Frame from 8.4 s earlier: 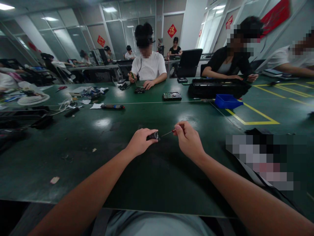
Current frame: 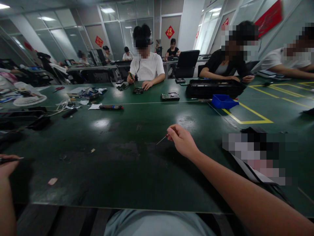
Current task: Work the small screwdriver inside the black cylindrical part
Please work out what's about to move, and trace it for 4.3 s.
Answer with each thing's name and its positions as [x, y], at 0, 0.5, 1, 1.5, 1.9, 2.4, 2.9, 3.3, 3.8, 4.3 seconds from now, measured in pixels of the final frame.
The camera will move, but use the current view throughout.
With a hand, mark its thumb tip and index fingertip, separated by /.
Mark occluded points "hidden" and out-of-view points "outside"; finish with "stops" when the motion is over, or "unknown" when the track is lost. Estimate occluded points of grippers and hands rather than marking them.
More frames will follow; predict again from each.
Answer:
small red-handled screwdriver: [167, 135] [167, 135] [166, 135] [168, 133] [171, 127] [170, 129] [170, 128] [170, 129] [169, 131] [168, 131]
black cylindrical part with silver rim: hidden hidden [38, 138] [135, 128] [156, 136] [153, 133] stops
right hand: [168, 129]/[167, 133] [168, 129]/[167, 133] [168, 129]/[167, 133] [170, 127]/[168, 130] [176, 124]/[173, 124] [174, 126]/[172, 124] [176, 124]/[173, 124] [171, 125]/[178, 134] [167, 131]/[172, 135] [170, 130]/[167, 132]

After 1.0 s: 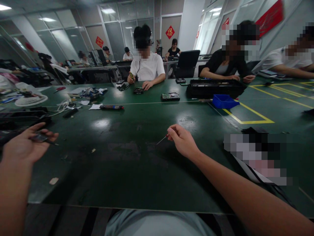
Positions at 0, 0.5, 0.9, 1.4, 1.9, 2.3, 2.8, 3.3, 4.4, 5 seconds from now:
small red-handled screwdriver: [167, 135] [168, 133] [172, 127] [170, 129] [171, 128] [170, 129] [169, 131] [168, 131] [170, 131] [176, 128]
black cylindrical part with silver rim: [39, 138] [136, 128] [157, 136] [153, 133] [154, 134] [153, 132] [152, 132] [152, 133] [153, 133] [156, 136]
left hand: [40, 130]/[40, 127] [137, 122]/[139, 117] [160, 140]/[163, 134] [158, 137]/[159, 129] [158, 138]/[160, 128] [158, 136]/[159, 126] [157, 136]/[158, 126] [157, 137]/[159, 127] [158, 137]/[159, 128] [159, 140]/[163, 131]
right hand: [168, 129]/[167, 133] [170, 127]/[169, 130] [176, 124]/[173, 124] [174, 126]/[172, 124] [176, 124]/[174, 124] [172, 125]/[178, 134] [168, 131]/[173, 135] [170, 130]/[168, 132] [173, 127]/[171, 125] [181, 119]/[179, 124]

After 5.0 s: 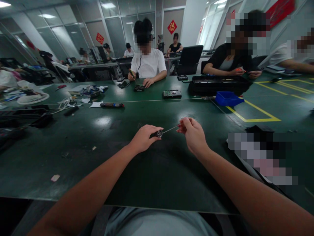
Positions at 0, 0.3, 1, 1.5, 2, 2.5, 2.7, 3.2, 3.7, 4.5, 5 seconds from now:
small red-handled screwdriver: [177, 127] [176, 127] [172, 129] [173, 128] [173, 128] [173, 129] [173, 129] [172, 129] [173, 130] [171, 131] [170, 130]
black cylindrical part with silver rim: [156, 134] [156, 134] [156, 134] [155, 133] [155, 134] [153, 131] [151, 128] [156, 134] [155, 134] [140, 126] [131, 121]
left hand: [160, 138]/[164, 129] [160, 138]/[163, 129] [160, 137]/[163, 128] [158, 136]/[162, 127] [158, 137]/[161, 128] [158, 134]/[159, 126] [156, 131]/[156, 124] [159, 135]/[160, 132] [159, 136]/[158, 135] [143, 119]/[146, 118] [132, 115]/[134, 113]
right hand: [183, 117]/[180, 122] [181, 119]/[178, 123] [175, 125]/[172, 127] [177, 122]/[174, 125] [177, 123]/[175, 126] [175, 124]/[173, 127] [175, 124]/[173, 127] [174, 124]/[172, 128] stops

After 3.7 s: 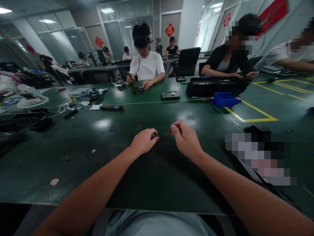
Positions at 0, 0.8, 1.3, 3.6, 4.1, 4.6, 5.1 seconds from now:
black cylindrical part with silver rim: [154, 136] [139, 128] [130, 123] hidden hidden hidden hidden
black cylindrical part with silver rim: hidden hidden hidden hidden hidden [69, 122] [143, 129]
left hand: [158, 138]/[157, 136] [141, 121]/[145, 120] [131, 117]/[133, 115] unknown

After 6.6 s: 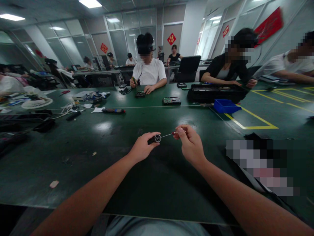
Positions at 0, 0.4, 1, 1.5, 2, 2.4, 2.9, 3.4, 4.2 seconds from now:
black cylindrical part with silver rim: [155, 139] [154, 139] [154, 140] [155, 140] [155, 142] [155, 142] [155, 143] [153, 138] [157, 145]
small round metal insert: [158, 138] [158, 139] [158, 139] [158, 140] [158, 142] [158, 142] [158, 143] [161, 145] [162, 146]
left hand: [158, 143]/[161, 134] [158, 143]/[161, 134] [158, 143]/[162, 135] [157, 144]/[161, 135] [157, 145]/[162, 137] [157, 145]/[161, 137] [157, 146]/[161, 138] [157, 142]/[158, 132] [161, 146]/[164, 142]

